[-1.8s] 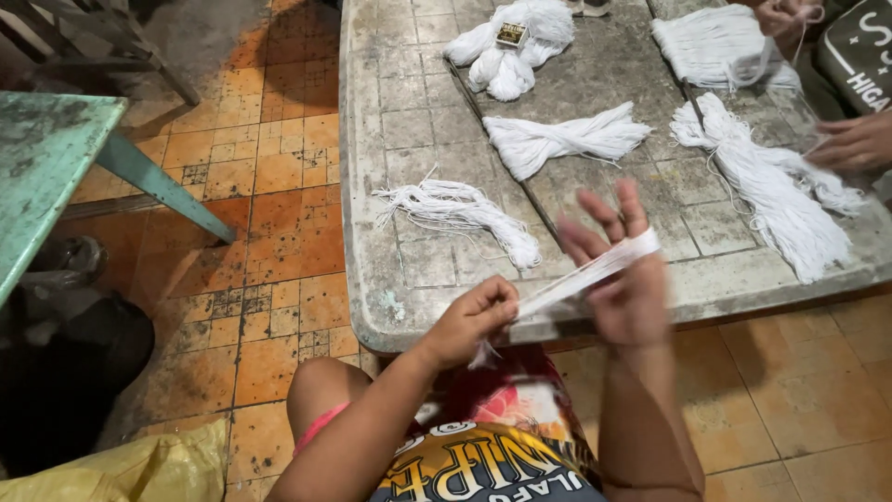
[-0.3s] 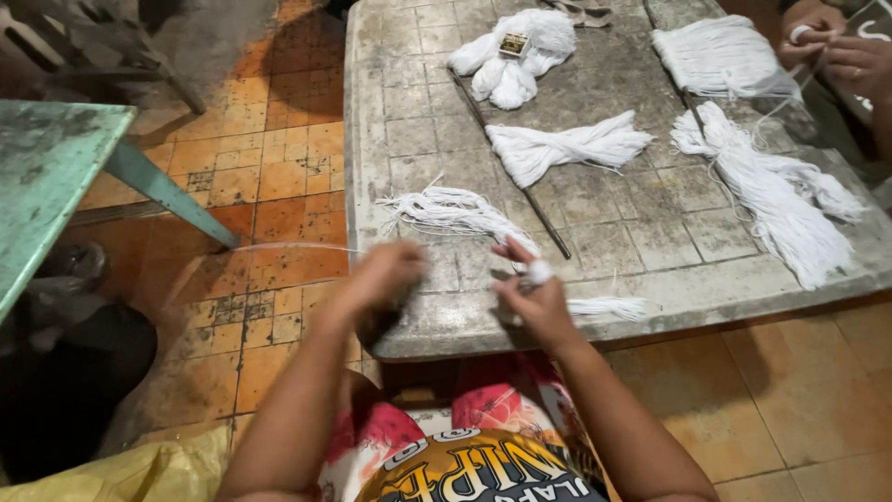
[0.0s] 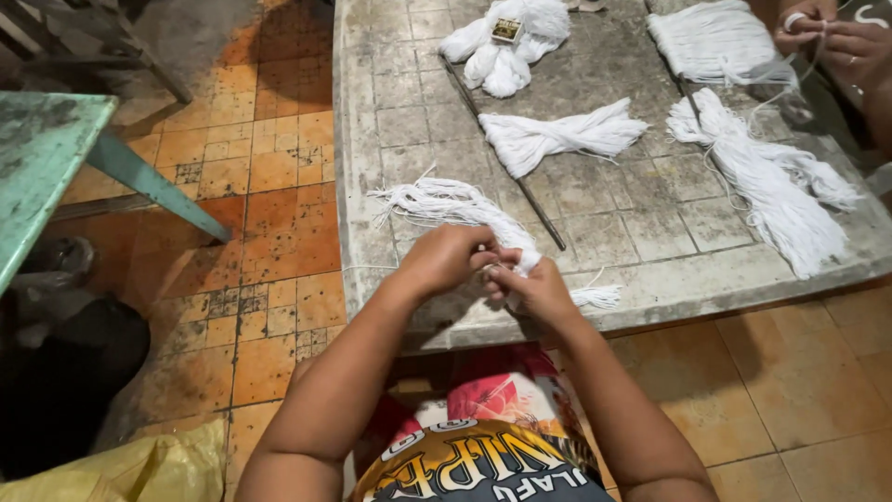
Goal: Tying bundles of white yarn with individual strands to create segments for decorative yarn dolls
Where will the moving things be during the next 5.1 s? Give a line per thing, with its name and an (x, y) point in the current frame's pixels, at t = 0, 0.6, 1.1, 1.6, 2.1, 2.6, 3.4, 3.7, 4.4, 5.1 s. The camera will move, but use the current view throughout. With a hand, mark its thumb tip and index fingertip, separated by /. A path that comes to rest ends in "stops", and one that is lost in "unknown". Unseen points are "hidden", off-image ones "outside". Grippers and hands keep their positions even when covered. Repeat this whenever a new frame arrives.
slim white yarn bundle: (555, 286) (561, 280) (566, 281) (559, 273) (556, 277) (596, 273) (537, 292) (497, 321) (510, 304) (513, 301)
thin white yarn strands: (383, 268) (452, 285) (477, 280) (447, 274) (447, 278) (461, 278) (481, 283) (501, 317) (484, 290) (496, 281)
left hand: (494, 257)/(493, 254) (370, 255)/(370, 249) (417, 258)/(405, 256) (363, 280)/(355, 281) (372, 284)/(362, 283) (367, 276)/(358, 247) (482, 289)/(481, 282) (495, 311)/(496, 301) (477, 291)/(474, 289) (480, 284)/(480, 278)
right hand: (491, 271)/(490, 255) (549, 243)/(545, 243) (561, 239)/(556, 243) (535, 249)/(535, 255) (535, 250)/(534, 257) (543, 266)/(547, 266) (486, 281)/(488, 278) (479, 295)/(470, 297) (487, 281)/(486, 283) (528, 265)/(520, 285)

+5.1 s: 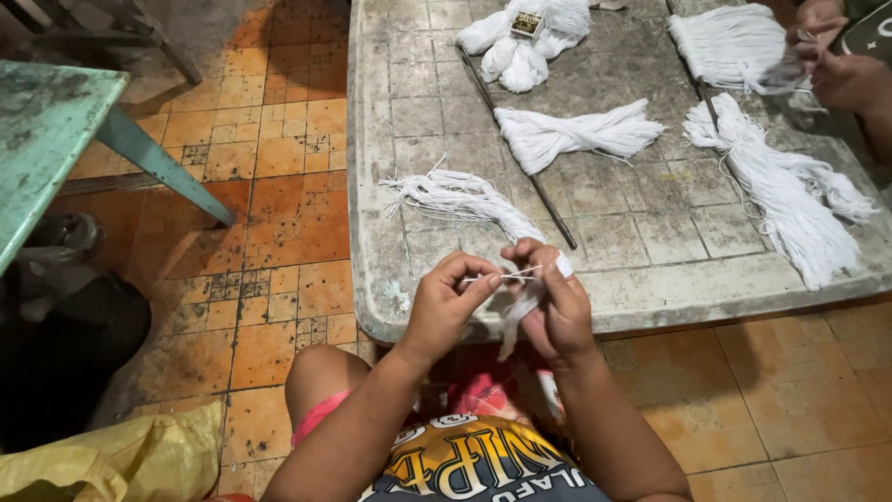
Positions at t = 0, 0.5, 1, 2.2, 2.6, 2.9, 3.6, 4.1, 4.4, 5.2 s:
slim white yarn bundle: (530, 296) (577, 306) (617, 250) (579, 274) (548, 278) (578, 293) (573, 294) (575, 295) (577, 294) (634, 272)
thin white yarn strands: (513, 275) (557, 291) hidden hidden hidden hidden hidden hidden hidden hidden
thin white yarn strands: hidden hidden hidden (294, 252) (500, 255) (469, 276) (467, 276) (494, 274) (496, 270) (580, 237)
left hand: (497, 278)/(496, 271) (530, 301)/(530, 297) (511, 246)/(509, 238) (392, 240)/(397, 235) (491, 254)/(493, 250) (399, 240)/(399, 234) (376, 284)/(372, 281) (436, 256)/(427, 256) (439, 250)/(429, 246) (437, 246)/(428, 240)
right hand: (546, 260)/(538, 280) (582, 272)/(616, 201) (571, 253)/(585, 222) (505, 268)/(516, 228) (520, 262)/(519, 261) (573, 246)/(569, 249) (579, 246)/(571, 248) (579, 247)/(571, 247) (579, 247)/(571, 248) (625, 237)/(628, 241)

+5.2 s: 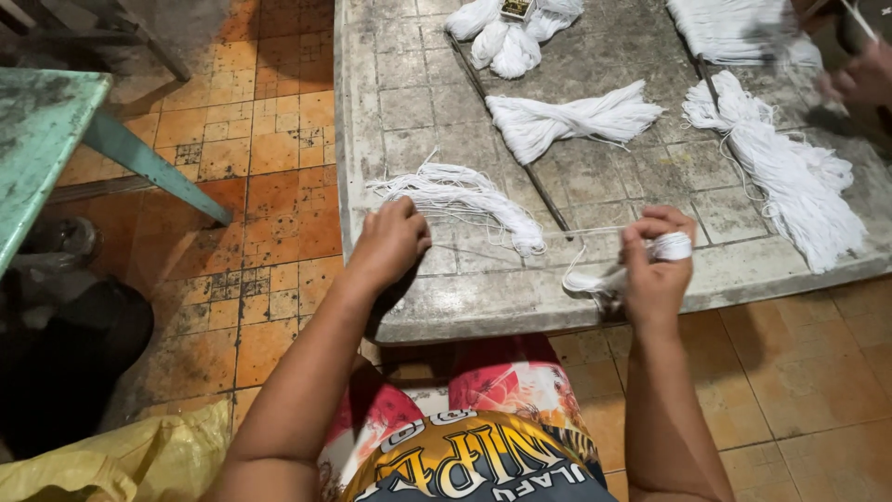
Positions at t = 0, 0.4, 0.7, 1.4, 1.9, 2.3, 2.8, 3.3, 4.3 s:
slim white yarn bundle: (627, 268) (547, 280) (606, 267) (541, 290) (503, 304) (509, 293) (525, 302) (533, 300) (581, 290)
thin white yarn strands: (571, 233) (503, 258) (498, 268) (483, 282) (476, 303) (476, 275) (478, 289) (473, 289) hidden
left hand: (427, 245)/(418, 240) (499, 262)/(509, 239) (299, 256)/(299, 248) (481, 286)/(485, 267) (494, 312)/(496, 303) (467, 279)/(466, 274) (472, 299)/(465, 298) (469, 293)/(468, 289) (513, 318)/(514, 320)
right hand: (617, 232)/(621, 236) (504, 271)/(508, 268) (556, 252)/(563, 251) (489, 281)/(492, 278) (490, 287)/(486, 296) (484, 280)/(482, 278) (484, 290)/(482, 287) (481, 297)/(483, 290) (601, 243)/(615, 193)

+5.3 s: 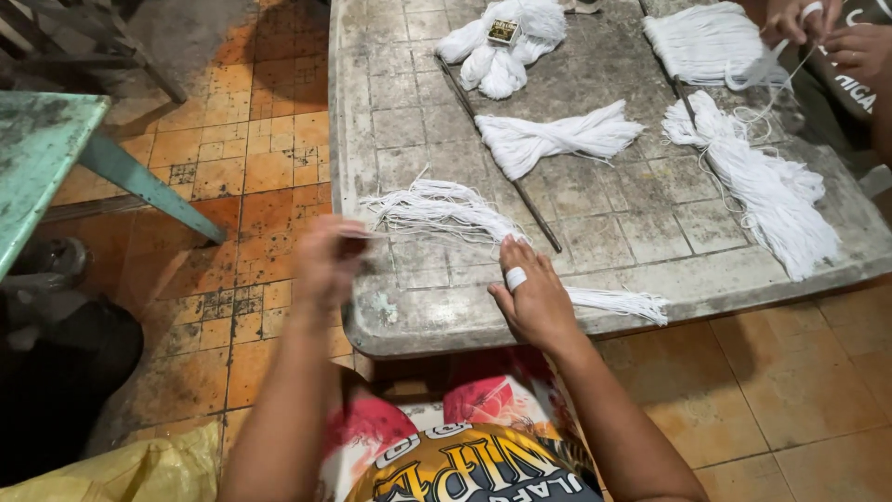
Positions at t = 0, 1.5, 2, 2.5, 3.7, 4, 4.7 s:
slim white yarn bundle: (583, 297) (538, 295) (540, 297) stops
thin white yarn strands: hidden (476, 306) (491, 297) (468, 302) (449, 289) (451, 288) (468, 284)
left hand: (356, 233)/(360, 234) (375, 274)/(377, 274) (501, 348)/(500, 341) (412, 296)/(406, 295) (359, 304)/(357, 300) (367, 304)/(364, 297) (393, 275)/(382, 276)
right hand: (490, 287)/(504, 243) (537, 252)/(538, 254) (537, 253)/(538, 254) (541, 253)/(541, 254) (545, 247)/(543, 248) stops

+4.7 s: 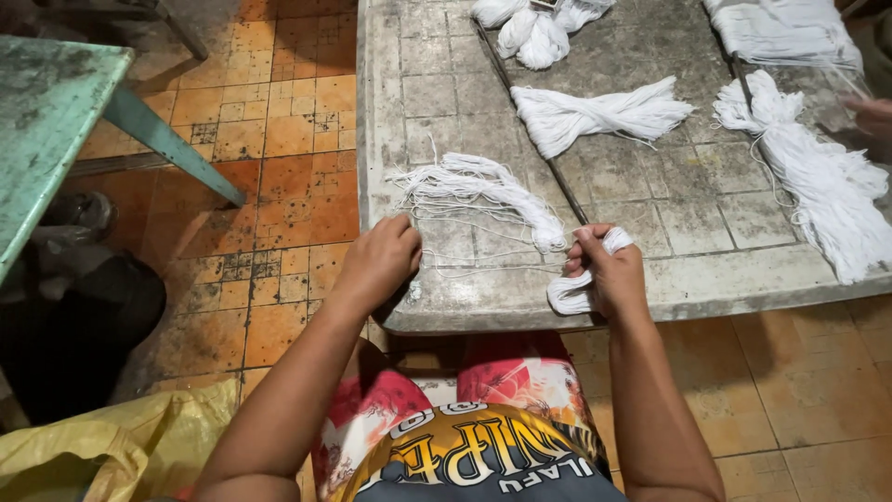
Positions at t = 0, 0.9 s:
slim white yarn bundle: (577, 283) (546, 287)
thin white yarn strands: (495, 265) (464, 262)
left hand: (418, 251)/(407, 251) (466, 260)/(478, 254)
right hand: (580, 231)/(579, 234) (488, 279)/(489, 273)

